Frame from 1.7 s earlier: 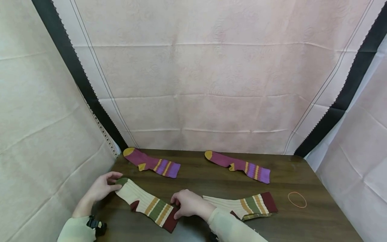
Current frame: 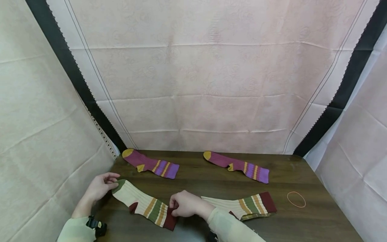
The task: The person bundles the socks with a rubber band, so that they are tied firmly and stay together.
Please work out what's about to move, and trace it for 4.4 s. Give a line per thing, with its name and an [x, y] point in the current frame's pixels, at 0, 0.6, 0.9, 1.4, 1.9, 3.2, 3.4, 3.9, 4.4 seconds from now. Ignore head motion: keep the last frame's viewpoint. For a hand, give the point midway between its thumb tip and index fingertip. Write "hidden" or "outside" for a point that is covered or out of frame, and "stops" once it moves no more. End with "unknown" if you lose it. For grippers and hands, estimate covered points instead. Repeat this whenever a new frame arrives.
cream sock with green and orange stripes: [143, 202] [141, 200] [140, 198] [147, 194] [165, 190] [206, 194] [210, 196] [221, 200] [230, 203]
left hand: [117, 181] [113, 181] [111, 179] [117, 174] [128, 177] [164, 186] [170, 188] [181, 190] [190, 194]
right hand: [172, 212] [165, 199] [168, 196] [179, 189] [202, 185] [241, 184] [246, 186] [257, 187] [266, 189]

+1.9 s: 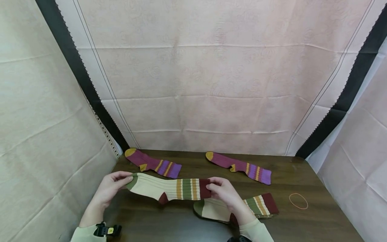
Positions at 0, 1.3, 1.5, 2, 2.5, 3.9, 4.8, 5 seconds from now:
cream sock with green and orange stripes: [168, 189] [208, 194] [213, 196] [224, 200] [232, 203] [236, 207] stops
left hand: [131, 175] [167, 186] [172, 187] [184, 190] [193, 194] [198, 202] stops
right hand: [204, 184] [244, 185] [249, 186] [259, 188] [269, 190] [269, 196] stops

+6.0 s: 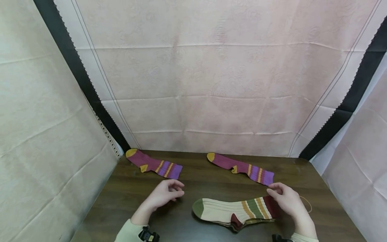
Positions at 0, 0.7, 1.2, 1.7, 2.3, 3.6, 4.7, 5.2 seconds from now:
maroon and purple sock with yellow stripes: [153, 165] [153, 165] [150, 161] [153, 164] [170, 175] [172, 177] [173, 180] [173, 180]
left hand: [183, 189] [163, 174] [166, 171] [169, 176] [186, 187] [189, 188] [154, 164] [143, 162]
right hand: [266, 188] [227, 184] [212, 186] [206, 183] [203, 183] [201, 185] stops

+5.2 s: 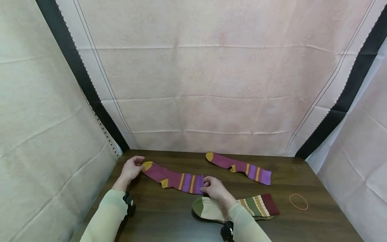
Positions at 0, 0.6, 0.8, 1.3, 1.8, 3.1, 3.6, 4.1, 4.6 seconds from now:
maroon and purple sock with yellow stripes: [173, 179] [173, 179] [173, 179] [173, 179] [173, 179] [179, 178] [186, 177] [189, 180] [199, 180]
left hand: [143, 162] [143, 166] [143, 166] [144, 166] [142, 164] [145, 166] [149, 166] [151, 168] [157, 171]
right hand: [200, 185] [200, 185] [200, 186] [200, 186] [200, 185] [209, 177] [221, 175] [224, 175] [235, 174]

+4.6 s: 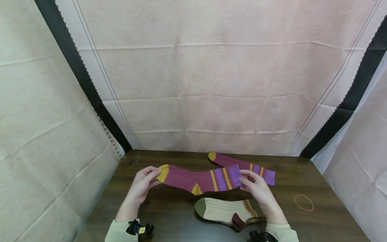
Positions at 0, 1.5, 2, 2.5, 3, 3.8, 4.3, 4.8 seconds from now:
maroon and purple sock with yellow stripes: [201, 181] [237, 200] [242, 204] [242, 208] stops
left hand: [159, 171] [193, 194] [198, 198] [198, 202] [197, 205] stops
right hand: [238, 175] [274, 190] [282, 193] [277, 202] [277, 204] [276, 203] stops

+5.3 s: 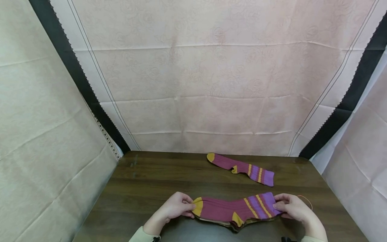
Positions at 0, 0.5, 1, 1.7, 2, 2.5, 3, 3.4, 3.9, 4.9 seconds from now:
maroon and purple sock with yellow stripes: [241, 167] [241, 167] [236, 165] [234, 169] [231, 172] [226, 180] [227, 180] [227, 180] [230, 180] [231, 180]
left hand: [195, 207] [189, 195] [186, 191] [185, 187] [186, 180] [190, 173] [196, 169] [196, 170] stops
right hand: [272, 201] [250, 177] [234, 166] [230, 174] [227, 179] [224, 187] [224, 186] [226, 181] [253, 169] [257, 173]

